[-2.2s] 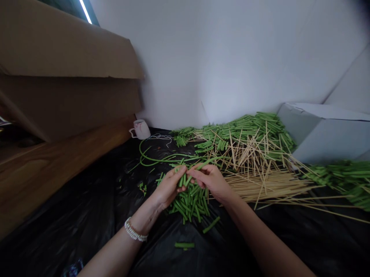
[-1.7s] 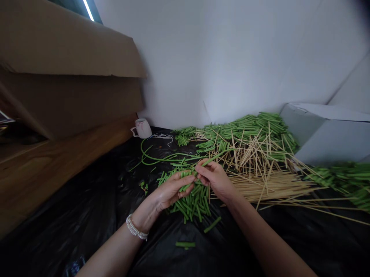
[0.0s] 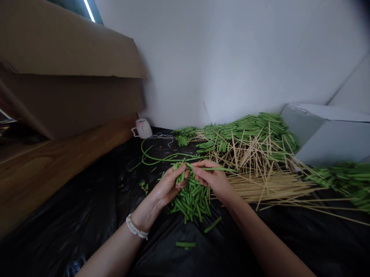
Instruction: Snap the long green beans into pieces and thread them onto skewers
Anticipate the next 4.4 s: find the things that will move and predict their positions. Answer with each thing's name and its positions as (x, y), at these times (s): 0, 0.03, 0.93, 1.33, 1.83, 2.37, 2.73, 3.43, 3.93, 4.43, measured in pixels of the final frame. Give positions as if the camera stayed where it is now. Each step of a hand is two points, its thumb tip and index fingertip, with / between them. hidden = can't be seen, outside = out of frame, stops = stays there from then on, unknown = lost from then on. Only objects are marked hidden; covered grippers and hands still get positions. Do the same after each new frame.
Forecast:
long green bean: (208, 168) (208, 170) (204, 164) (205, 165) (202, 170) (199, 168) (193, 165) (189, 173) (189, 175) hidden
handful of green bean pieces: (180, 175) (180, 175) (188, 182) (184, 175) (182, 177) (187, 181) (180, 171) (179, 172) (182, 175) (179, 171)
left hand: (189, 166)/(186, 173) (189, 166)/(185, 172) (197, 178)/(196, 180) (192, 169)/(190, 175) (188, 167)/(187, 171) (197, 177)/(197, 181) (190, 167)/(187, 172) (191, 168)/(188, 176) (194, 172)/(192, 177) (189, 168)/(188, 169)
right hand: (193, 169)/(191, 167) (192, 170)/(190, 168) (199, 165)/(200, 168) (196, 166)/(197, 168) (192, 174)/(194, 177) (200, 163)/(200, 166) (197, 166)/(195, 168) (192, 174)/(193, 180) (194, 177)/(194, 179) (201, 168)/(202, 173)

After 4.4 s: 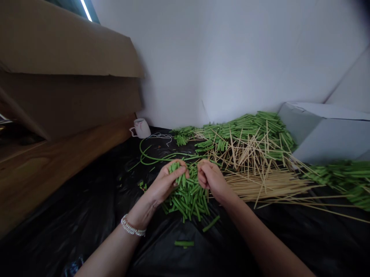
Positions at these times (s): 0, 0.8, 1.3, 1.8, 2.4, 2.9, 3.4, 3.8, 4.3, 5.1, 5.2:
long green bean: (154, 158) (154, 158) (154, 158) (154, 158) (152, 161) (171, 121) (203, 154) (201, 159) (202, 165) (200, 167) (200, 168)
left hand: (187, 167)/(186, 169) (171, 156)/(176, 158) (200, 186)/(199, 177) (200, 186)/(198, 179) (199, 187)/(198, 180) (199, 187)/(198, 178) (184, 168)/(190, 165) (194, 180)/(194, 183) (181, 162)/(180, 165) stops
right hand: (199, 168)/(201, 172) (208, 156)/(207, 159) (217, 148)/(219, 144) (244, 116)/(240, 116) (192, 162)/(193, 159) (190, 139)/(191, 143) (202, 165)/(201, 164) (197, 167)/(196, 164) (192, 171)/(194, 170) (189, 173)/(189, 173) (189, 172)/(189, 173)

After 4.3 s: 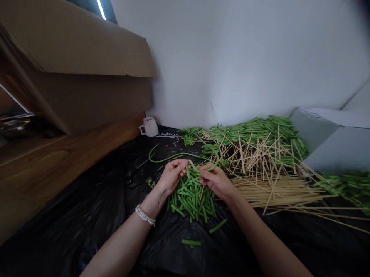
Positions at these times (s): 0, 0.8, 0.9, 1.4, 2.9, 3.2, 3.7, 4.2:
long green bean: (213, 166) (211, 167) (211, 168) (212, 164) (222, 162) (223, 167) (219, 164) (218, 161)
left hand: (190, 162)/(189, 165) (189, 162)/(191, 163) (190, 162)/(191, 165) (199, 172)/(196, 181) (200, 172)/(201, 178) (181, 155)/(182, 158) (200, 170)/(198, 173) (203, 178)/(199, 181)
right hand: (202, 171)/(203, 170) (198, 173)/(198, 173) (198, 172)/(198, 172) (200, 170)/(202, 174) (206, 163)/(210, 171) (201, 169)/(204, 173) (203, 166)/(207, 167) (206, 165)/(208, 164)

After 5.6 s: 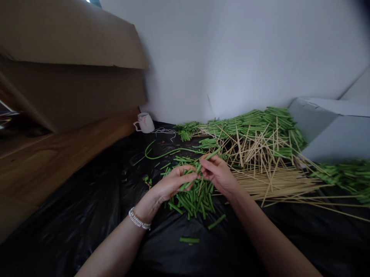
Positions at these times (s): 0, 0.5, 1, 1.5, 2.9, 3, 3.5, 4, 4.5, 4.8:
long green bean: (212, 155) (213, 162) (217, 161) (220, 155) (229, 170) (229, 166) (221, 154) (220, 179) (218, 187) (217, 191)
handful of green bean pieces: hidden (180, 170) (180, 178) (184, 181) (181, 178) (179, 179) (180, 182) (177, 170) (179, 172) (180, 171)
left hand: (199, 172)/(198, 176) (186, 158)/(182, 165) (189, 160)/(188, 169) (195, 170)/(193, 174) (192, 164)/(190, 168) (191, 165)/(191, 167) (194, 168)/(192, 174) (184, 156)/(184, 163) (186, 157)/(184, 162) (182, 154)/(186, 166)
right hand: (201, 160)/(203, 161) (190, 170)/(186, 166) (193, 167)/(192, 171) (197, 163)/(197, 163) (191, 167)/(195, 174) (195, 163)/(200, 170) (200, 160)/(199, 163) (187, 173)/(184, 164) (184, 176)/(180, 163) (184, 176)/(180, 164)

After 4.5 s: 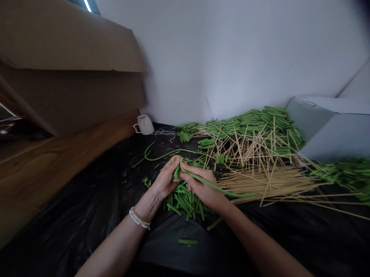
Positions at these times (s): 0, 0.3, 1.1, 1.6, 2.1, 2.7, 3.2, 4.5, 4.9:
long green bean: (215, 187) (214, 191) (216, 185) (234, 156) (219, 168) (218, 160) (209, 175) (198, 176) (198, 169)
left hand: (183, 158)/(182, 163) (180, 155)/(184, 166) (182, 156)/(183, 168) (185, 161)/(184, 172) (186, 160)/(184, 169) (190, 166)/(187, 173) (182, 157)/(181, 164) (186, 163)/(182, 168) (184, 160)/(181, 168)
right hand: (182, 176)/(178, 164) (182, 177)/(177, 165) (186, 170)/(181, 165) (201, 156)/(201, 165) (184, 175)/(187, 177) (196, 160)/(198, 164) (188, 171)/(186, 177) (187, 173)/(182, 166) (189, 168)/(190, 177)

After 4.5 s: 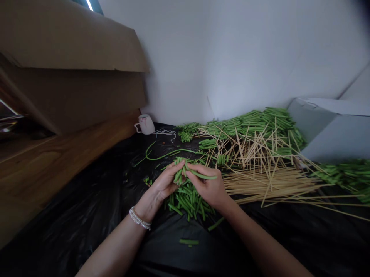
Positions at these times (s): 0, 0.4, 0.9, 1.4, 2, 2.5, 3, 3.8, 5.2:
long green bean: (200, 175) (200, 169) (200, 164) (196, 162) (188, 172) (192, 166) (191, 169) (195, 170) hidden
left hand: (188, 163)/(184, 167) (185, 160)/(183, 167) (194, 173)/(194, 176) (191, 166)/(188, 171) (186, 161)/(183, 165) (185, 160)/(183, 165) (196, 175)/(194, 177) (196, 174)/(193, 179) (193, 171)/(194, 170)
right hand: (189, 173)/(184, 166) (191, 168)/(192, 176) (196, 163)/(198, 166) (195, 163)/(192, 161) (187, 175)/(182, 166) (194, 165)/(193, 169) (191, 169)/(194, 171) (199, 159)/(202, 177) (223, 141)/(224, 141)

